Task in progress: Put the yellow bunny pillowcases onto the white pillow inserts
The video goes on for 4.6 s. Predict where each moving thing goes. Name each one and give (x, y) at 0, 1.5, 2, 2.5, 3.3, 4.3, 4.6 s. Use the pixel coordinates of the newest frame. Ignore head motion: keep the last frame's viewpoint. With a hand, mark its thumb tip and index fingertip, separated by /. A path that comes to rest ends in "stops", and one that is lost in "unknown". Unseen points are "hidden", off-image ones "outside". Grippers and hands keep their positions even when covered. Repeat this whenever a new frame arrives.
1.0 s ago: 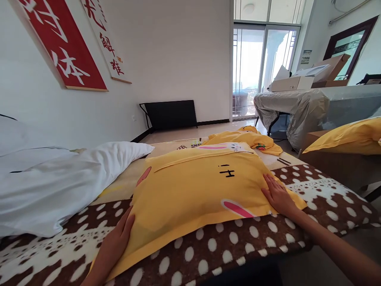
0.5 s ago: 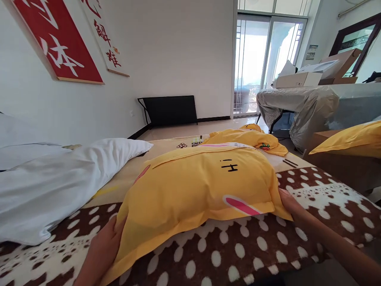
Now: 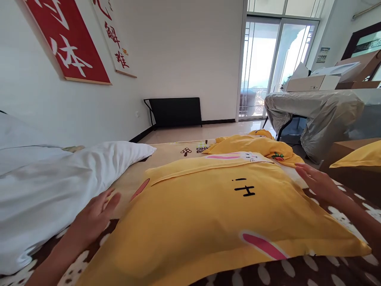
pillow in yellow bunny pillowcase: (214, 214) (214, 201) (207, 185) (192, 147) (207, 197) (211, 197) (212, 189)
right hand: (295, 170)/(291, 169) (250, 159)/(249, 163) unknown

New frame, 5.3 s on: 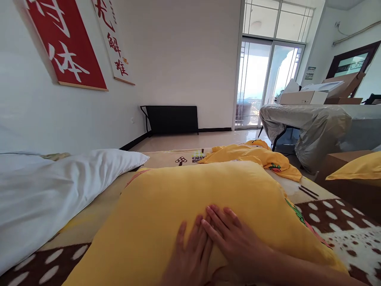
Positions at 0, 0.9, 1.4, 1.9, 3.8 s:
pillow in yellow bunny pillowcase: (202, 218) (193, 213) (197, 221) (203, 233) (164, 245)
right hand: (214, 283)/(205, 222) (286, 220)/(278, 190) unknown

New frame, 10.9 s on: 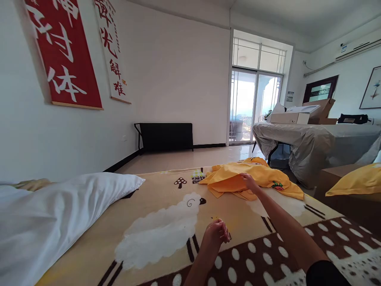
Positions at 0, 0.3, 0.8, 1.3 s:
empty yellow bunny pillowcase: (247, 178) (248, 176) (259, 210) (256, 201)
left hand: (223, 223)/(223, 232) (224, 220)/(226, 224) (215, 211)/(222, 212) (213, 207)/(218, 214)
right hand: (237, 176)/(237, 174) (253, 162)/(247, 159) (230, 244)/(219, 245) (236, 219)/(236, 198)

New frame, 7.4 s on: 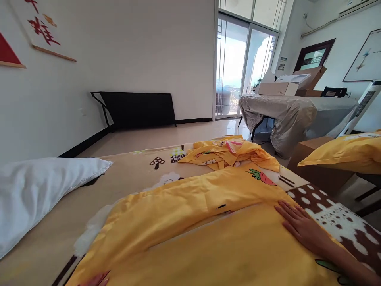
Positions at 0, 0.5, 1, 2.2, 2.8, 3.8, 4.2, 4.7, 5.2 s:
empty yellow bunny pillowcase: (202, 234) (209, 228) (207, 203) (211, 209) (211, 209) (212, 221) (208, 218) (209, 220) (209, 216)
right hand: (284, 224)/(275, 206) (281, 207)/(275, 203) (217, 170)/(218, 168) (215, 183)/(210, 178) (245, 181)/(241, 174) (237, 212)/(231, 213) (223, 210)/(221, 215) (232, 211)/(227, 216) (220, 225)/(212, 210)

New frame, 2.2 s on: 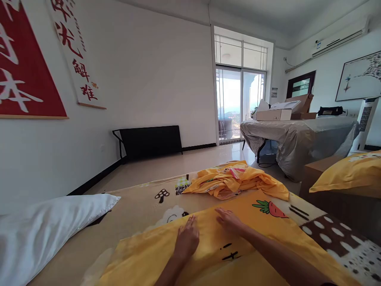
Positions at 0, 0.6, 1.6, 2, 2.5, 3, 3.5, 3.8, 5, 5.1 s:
empty yellow bunny pillowcase: (220, 250) (220, 250) (221, 269) (217, 265) (218, 268) (219, 262) stops
left hand: (190, 233)/(193, 220) (135, 258)/(144, 240) outside/(191, 285) (201, 279)/(199, 279) outside (200, 285)/(208, 263) outside/(149, 273) (198, 242)/(198, 231) (133, 261)/(136, 248) (132, 263)/(136, 248)
right hand: (222, 217)/(217, 211) (254, 214)/(250, 206) (248, 257)/(242, 258) (232, 253)/(230, 260) (243, 255)/(237, 262) (229, 275)/(219, 253) (262, 237)/(258, 227) (218, 237)/(213, 227) (255, 205)/(254, 195) (255, 206)/(254, 196)

